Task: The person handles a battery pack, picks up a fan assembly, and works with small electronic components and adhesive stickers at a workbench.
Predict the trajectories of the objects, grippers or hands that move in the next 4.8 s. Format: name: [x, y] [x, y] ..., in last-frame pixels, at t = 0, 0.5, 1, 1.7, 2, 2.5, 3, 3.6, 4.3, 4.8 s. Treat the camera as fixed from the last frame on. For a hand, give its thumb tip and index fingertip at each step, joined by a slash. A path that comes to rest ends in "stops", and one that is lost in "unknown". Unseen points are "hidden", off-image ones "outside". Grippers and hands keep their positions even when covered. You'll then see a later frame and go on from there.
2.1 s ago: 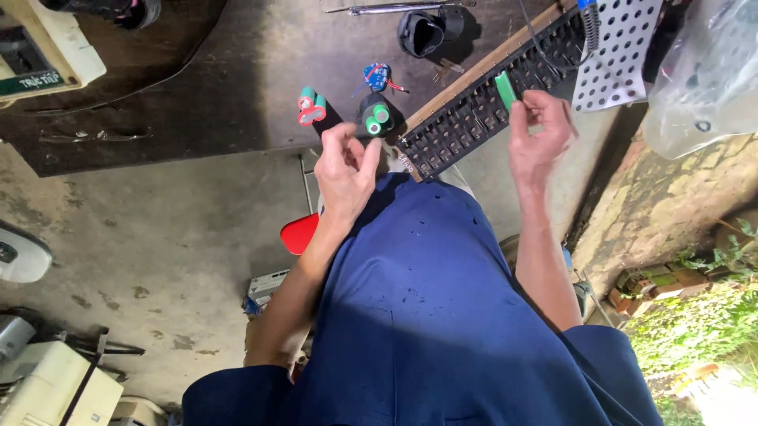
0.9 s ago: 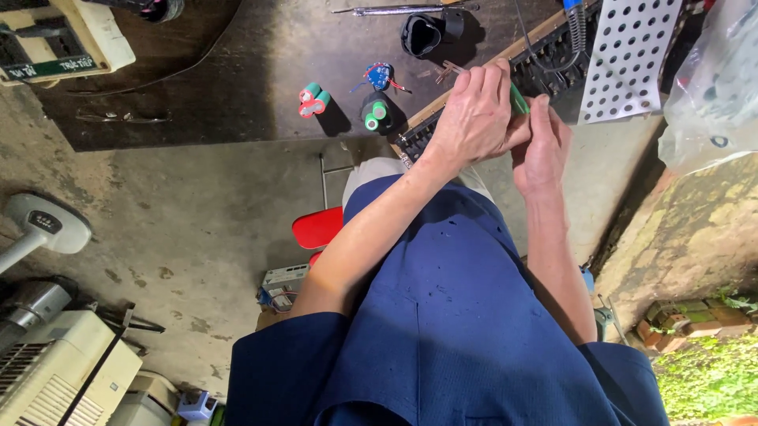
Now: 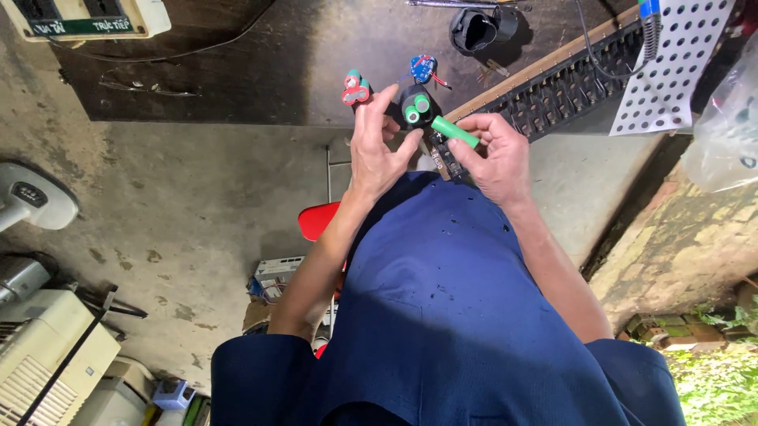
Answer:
green battery cell: [455, 133] [433, 119] [429, 121] [428, 118] [425, 106] [431, 111] stops
white sheet of ring stickers: [669, 65] [669, 65] [669, 65] [669, 65] [669, 65] [670, 72] [670, 78] [572, 90] [582, 104] [593, 97]
left hand: [418, 130]/[391, 88] [421, 125]/[411, 86] [423, 124]/[411, 86] [421, 125]/[413, 89] [422, 116]/[408, 86] [421, 124]/[403, 86] [588, 167]/[601, 156] [537, 142]/[545, 130] [484, 167]/[489, 157] [505, 161]/[507, 152]
right hand: [451, 139]/[462, 124] [420, 123]/[435, 100] [425, 134]/[434, 116] [425, 131]/[429, 125] [429, 130]/[430, 105] [473, 140]/[481, 131] [674, 118]/[660, 133] [609, 160]/[627, 148] [596, 130]/[592, 132] [527, 170]/[535, 162]

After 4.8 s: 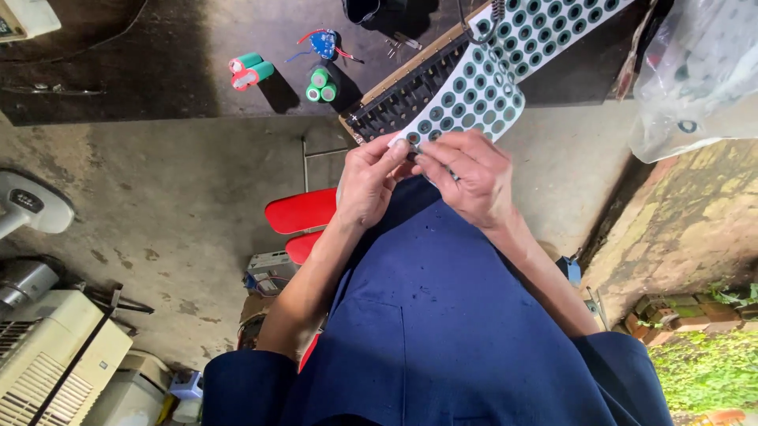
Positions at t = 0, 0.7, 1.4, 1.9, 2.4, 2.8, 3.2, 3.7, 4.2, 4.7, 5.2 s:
green battery cell: [329, 91] [329, 91] [329, 91] hidden hidden hidden hidden hidden [317, 81] stops
black battery pack with green cells: [321, 85] [321, 85] [321, 85] [319, 85] [317, 83] [315, 85] [315, 85] [312, 85] [313, 83] [306, 80] [306, 82]
white sheet of ring stickers: [491, 65] [482, 48] [497, 40] stops
dark green ring sticker: [413, 138] [389, 138] [329, 111] [302, 98] stops
left hand: [407, 141]/[411, 132] [387, 134]/[396, 141] [315, 130]/[317, 119] [294, 108]/[293, 88] [296, 104]/[296, 89] [296, 104]/[297, 89] [298, 104]/[299, 89] [303, 101]/[302, 89] stops
right hand: [422, 149]/[426, 141] [394, 142]/[391, 138] [337, 106]/[335, 108] [308, 93]/[307, 92] [301, 90]/[305, 90] [301, 91]/[306, 92] [302, 92]/[307, 92] [299, 93]/[304, 92] [307, 89]/[305, 76] [299, 86]/[302, 77] [299, 84]/[303, 73]

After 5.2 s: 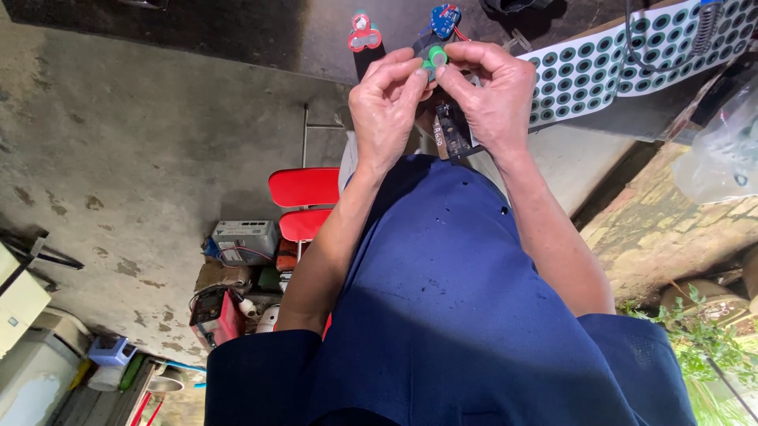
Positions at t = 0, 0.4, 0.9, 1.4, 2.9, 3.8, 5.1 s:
green battery cell: [439, 59] [440, 60] [445, 75] [444, 75] hidden hidden hidden
black battery pack with green cells: [432, 60] [434, 60] [437, 64] [437, 64] [446, 93] [429, 86] [436, 85]
white sheet of ring stickers: [621, 62] [621, 62] [621, 62] [621, 62] [621, 62] [621, 62] [633, 75]
left hand: [424, 76]/[425, 65] [429, 77]/[425, 64] [454, 104]/[405, 50] [451, 74]/[440, 31] [422, 62]/[440, 73] [414, 68]/[414, 74] [506, 105]/[508, 102]
right hand: [435, 62]/[442, 51] [437, 62]/[443, 48] [496, 81]/[497, 68] [509, 117]/[508, 108] [436, 126]/[457, 74] [412, 104]/[439, 55] [518, 114]/[516, 114]

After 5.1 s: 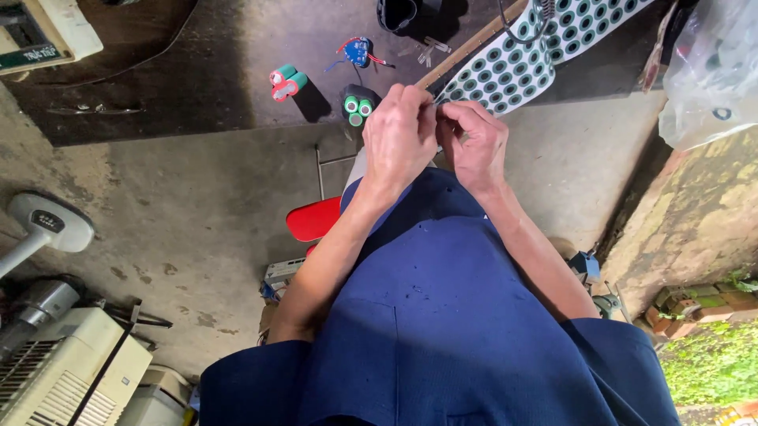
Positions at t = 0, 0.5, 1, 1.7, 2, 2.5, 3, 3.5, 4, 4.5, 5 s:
white sheet of ring stickers: [539, 45] [527, 40] [523, 41] [524, 29] stops
dark green ring sticker: hidden [431, 112] [435, 127] [362, 110] [353, 108] stops
left hand: [426, 108]/[425, 105] [419, 116]/[418, 99] [422, 113]/[420, 96] [331, 125]/[331, 107] [333, 115]/[337, 100] [336, 115]/[337, 99] [339, 113]/[338, 100] [337, 112]/[336, 103] [337, 110]/[338, 103] stops
right hand: [440, 112]/[435, 113] [432, 125]/[438, 111] [434, 123]/[436, 124] [363, 107]/[362, 111] [353, 105]/[351, 107] [347, 103]/[349, 104] [347, 101]/[350, 103] [349, 102]/[350, 103] [349, 101]/[350, 102] [351, 101]/[350, 103] [349, 98]/[349, 96]

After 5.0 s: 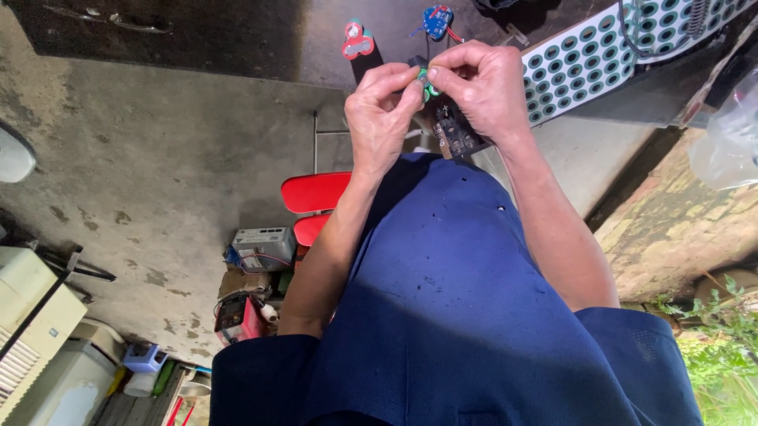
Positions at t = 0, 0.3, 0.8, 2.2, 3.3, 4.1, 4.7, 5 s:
white sheet of ring stickers: [628, 35] [628, 35] [628, 35] [638, 46] [642, 42] [631, 39] stops
dark green ring sticker: hidden hidden hidden [502, 90] [518, 111] [437, 90] stops
left hand: [419, 84]/[421, 74] [419, 86]/[420, 74] [420, 84]/[422, 72] [488, 102]/[495, 93] [491, 120]/[490, 90] [427, 96]/[425, 63] stops
right hand: [428, 72]/[428, 71] [428, 70]/[427, 72] [427, 69]/[427, 73] [511, 97]/[511, 83] [531, 112]/[525, 110] [446, 88]/[443, 90] [444, 86]/[445, 73] [442, 86]/[442, 75]

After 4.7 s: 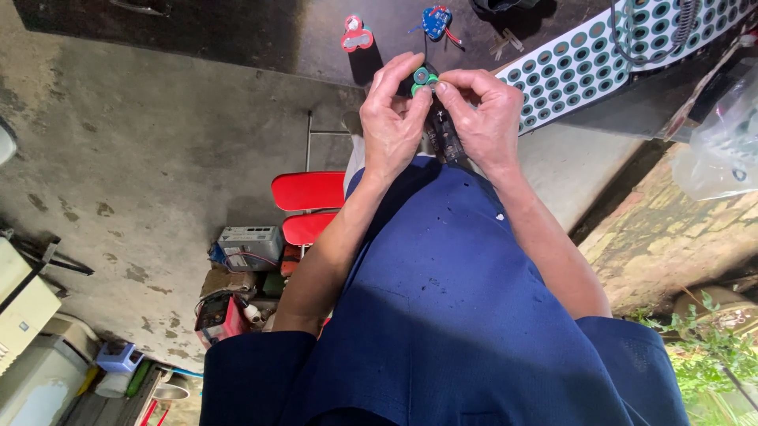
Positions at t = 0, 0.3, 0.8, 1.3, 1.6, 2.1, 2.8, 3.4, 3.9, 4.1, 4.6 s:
white sheet of ring stickers: [622, 47] [622, 47] [622, 47] [622, 47] [629, 45] [603, 62] [606, 43] [611, 80] [716, 208] [707, 228] [710, 204]
clear plastic bag: [720, 140] [720, 140] [720, 140] [720, 140] [720, 140] [720, 140] [720, 140] [720, 140] [720, 140] [720, 140] outside
left hand: [424, 89]/[424, 58] [422, 90]/[422, 59] [424, 88]/[422, 58] [427, 85]/[421, 54] [418, 95]/[406, 58] [421, 112]/[394, 89] [468, 142]/[446, 132] [580, 149]/[596, 144] outside outside outside
right hand: [441, 82]/[442, 69] [439, 82]/[439, 71] [439, 78]/[434, 75] [442, 73]/[437, 72] [487, 87]/[480, 81] [613, 95]/[603, 107] [646, 60]/[654, 73] [629, 122]/[626, 116] [711, 223]/[725, 187] [705, 240]/[704, 230] outside

